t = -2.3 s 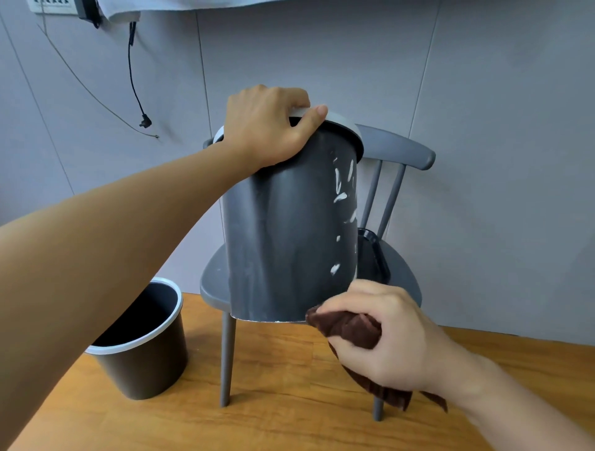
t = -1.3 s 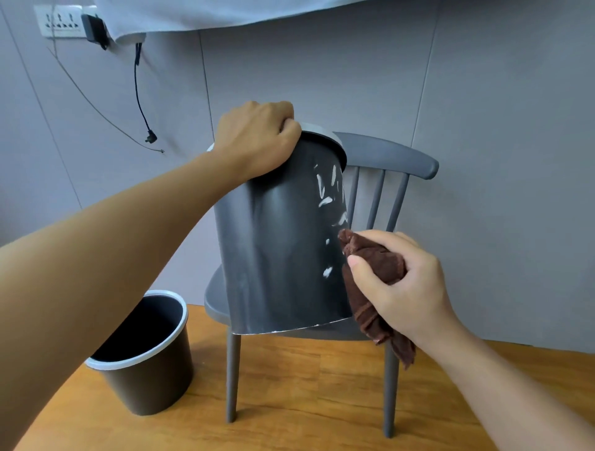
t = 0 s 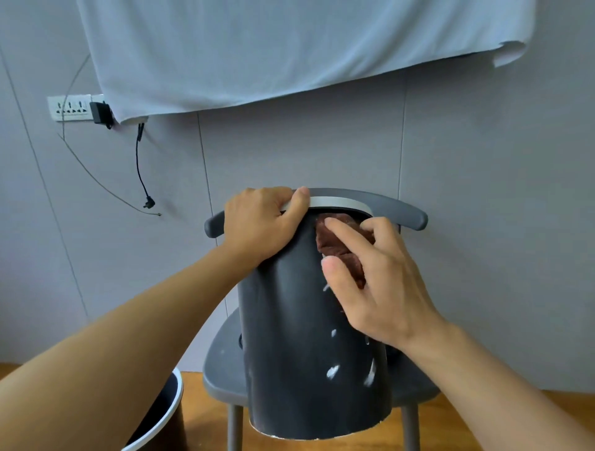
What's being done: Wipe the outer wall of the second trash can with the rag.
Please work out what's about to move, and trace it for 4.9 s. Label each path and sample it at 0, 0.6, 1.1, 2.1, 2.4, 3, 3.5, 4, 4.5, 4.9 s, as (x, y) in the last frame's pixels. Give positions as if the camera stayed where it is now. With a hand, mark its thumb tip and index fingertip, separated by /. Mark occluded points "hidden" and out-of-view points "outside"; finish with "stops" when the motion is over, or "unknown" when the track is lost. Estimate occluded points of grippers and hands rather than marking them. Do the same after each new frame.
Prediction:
dark gray trash can with white rim: (309, 321) (307, 322) (308, 325) (309, 323) (307, 317) (306, 313) (306, 310) (306, 312) (301, 308) (298, 305)
brown rag: (338, 244) (334, 282) (345, 310) (363, 283) (356, 370) (360, 402) (370, 426) (368, 440) (399, 332) (349, 394)
left hand: (301, 188)/(271, 218) (295, 189)/(268, 220) (303, 190)/(275, 221) (319, 197)/(268, 221) (316, 196)/(267, 219) (316, 193)/(267, 215) (316, 192)/(268, 213) (319, 193)/(269, 216) (296, 197)/(291, 210) (289, 195)/(291, 202)
right hand: (330, 254)/(332, 218) (323, 290)/(310, 271) (331, 325)/(319, 296) (336, 272)/(335, 256) (336, 384)/(331, 365) (343, 414)/(330, 395) (349, 433)/(339, 416) (349, 450)/(335, 426) (376, 294)/(372, 279) (323, 398)/(312, 369)

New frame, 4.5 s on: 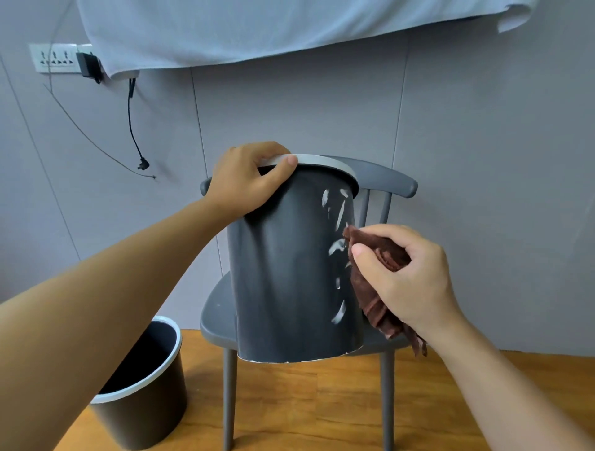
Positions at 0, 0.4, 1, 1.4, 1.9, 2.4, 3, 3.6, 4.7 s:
brown rag: (379, 279) (331, 328) (390, 330) (384, 310) (388, 278) (341, 215) (338, 227) (350, 204) (340, 216)
left hand: (290, 155)/(286, 169) (284, 153)/(286, 161) (274, 153)/(281, 157) (298, 148)/(280, 167) (309, 146)/(280, 166) (292, 145)/(270, 172) (285, 144)/(265, 172) (282, 145)/(260, 173) (280, 147)/(259, 175)
right hand: (361, 246)/(358, 233) (308, 331)/(300, 308) (363, 311)/(352, 294) (361, 295)/(348, 276) (363, 267)/(382, 230) (320, 222)/(345, 186) (332, 236)/(352, 188) (337, 220)/(358, 188) (317, 222)/(341, 181)

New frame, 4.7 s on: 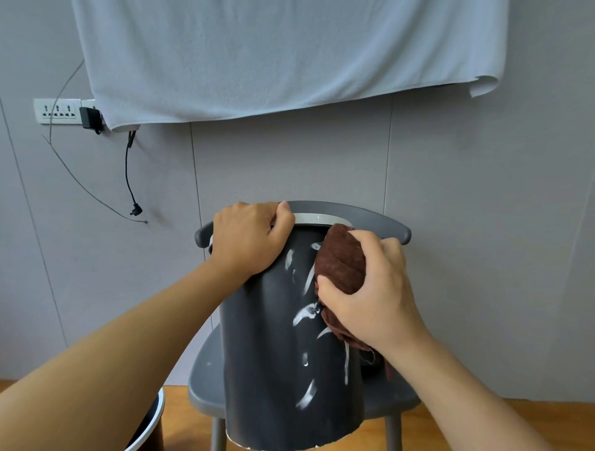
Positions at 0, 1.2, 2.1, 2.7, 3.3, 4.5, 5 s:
dark gray trash can with white rim: (289, 333) (292, 333) (293, 334) (295, 333) (293, 334) (301, 332) (299, 331)
brown rag: (341, 274) (347, 273) (352, 278) (352, 277) (346, 304) (347, 273) (351, 285)
left hand: (279, 204)/(259, 232) (284, 204)/(265, 233) (288, 204)/(269, 235) (290, 206)/(268, 234) (289, 203)/(267, 234) (306, 200)/(284, 232) (303, 198)/(282, 229)
right hand: (319, 282)/(341, 238) (334, 260)/(349, 222) (335, 266)/(328, 248) (335, 259)/(328, 240) (332, 303)/(319, 296) (322, 257)/(311, 248) (326, 272)/(316, 274)

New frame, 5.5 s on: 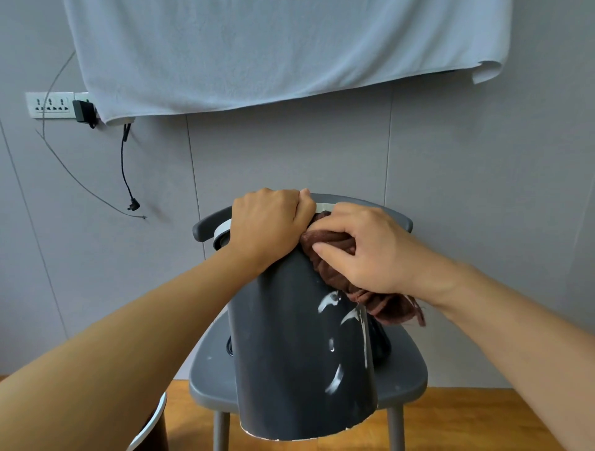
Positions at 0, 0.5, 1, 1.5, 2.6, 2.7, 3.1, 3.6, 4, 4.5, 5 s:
dark gray trash can with white rim: (299, 324) (298, 322) (293, 320) (292, 322) (286, 315) (286, 316) (285, 312) stops
brown rag: (344, 265) (346, 278) (346, 292) (346, 284) (323, 314) (327, 339) (324, 337) (324, 347) (333, 336) (340, 340) (343, 351)
left hand: (303, 189)/(282, 221) (300, 190)/(277, 220) (292, 189)/(272, 220) (317, 207)/(267, 224) (304, 204)/(253, 219) (305, 206)/(253, 219) (304, 203)/(254, 216) (298, 203)/(247, 217) (301, 203)/(251, 216) stops
right hand: (315, 243)/(304, 239) (321, 256)/(312, 257) (323, 285)/(314, 277) (332, 283)/(330, 244) (317, 321)/(297, 301) (320, 350)/(298, 337) (315, 348)/(297, 331) (313, 355)/(295, 342) (312, 326)/(300, 305) (318, 330)/(304, 314) (323, 338)/(310, 328)

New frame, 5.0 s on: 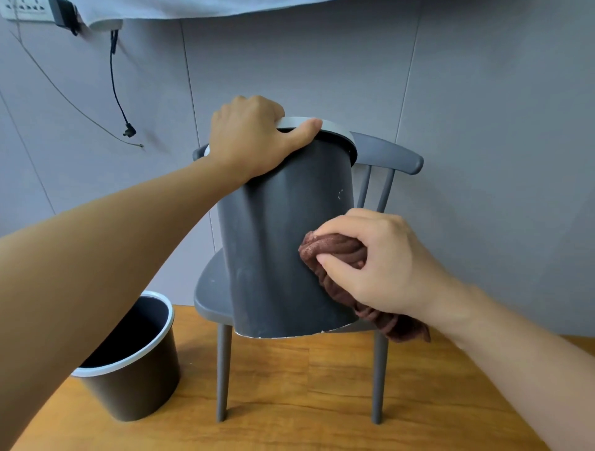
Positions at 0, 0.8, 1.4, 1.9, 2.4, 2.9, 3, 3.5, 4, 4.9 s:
dark gray trash can with white rim: (286, 229) (283, 227) (290, 230) (280, 230) (280, 236) (282, 243) (281, 244) (284, 240) (284, 242) (274, 239)
brown rag: (344, 265) (354, 318) (301, 302) (366, 251) (385, 254) (364, 258) (359, 259) (406, 204) (322, 211) (309, 213)
left hand: (313, 120)/(256, 129) (306, 118)/(252, 129) (326, 119)/(273, 131) (295, 114)/(247, 136) (262, 116)/(249, 132) (322, 117)/(278, 134) (321, 119)/(271, 134) (307, 117)/(257, 133) (315, 117)/(263, 133) (298, 114)/(248, 134)
right hand: (325, 253)/(312, 243) (331, 307)/(315, 287) (283, 305)/(275, 288) (353, 215)/(350, 196) (381, 215)/(389, 203) (347, 234)/(357, 214) (340, 237)/(355, 208) (391, 175)/(416, 162) (314, 226)/(318, 179) (294, 220)/(286, 187)

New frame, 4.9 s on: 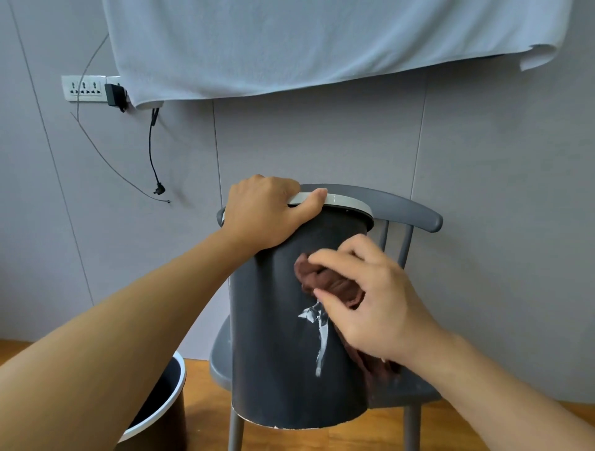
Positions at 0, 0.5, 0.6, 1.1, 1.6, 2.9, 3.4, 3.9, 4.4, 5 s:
brown rag: (333, 286) (338, 321) (340, 348) (357, 360) (347, 328) (354, 328) (355, 327) (363, 332) (390, 370) (368, 343)
left hand: (320, 190)/(273, 208) (324, 192)/(275, 208) (332, 195)/(284, 211) (334, 196)/(275, 205) (335, 193)/(277, 203) (334, 192)/(278, 207) (332, 192)/(276, 208) stops
right hand: (317, 293)/(310, 260) (321, 331)/(313, 293) (324, 364)/(311, 325) (335, 363)/(323, 338) (330, 330)/(319, 308) (325, 316)/(316, 296) (328, 311)/(313, 292) (339, 318)/(327, 294) (367, 374)/(364, 322) (359, 353)/(366, 297)

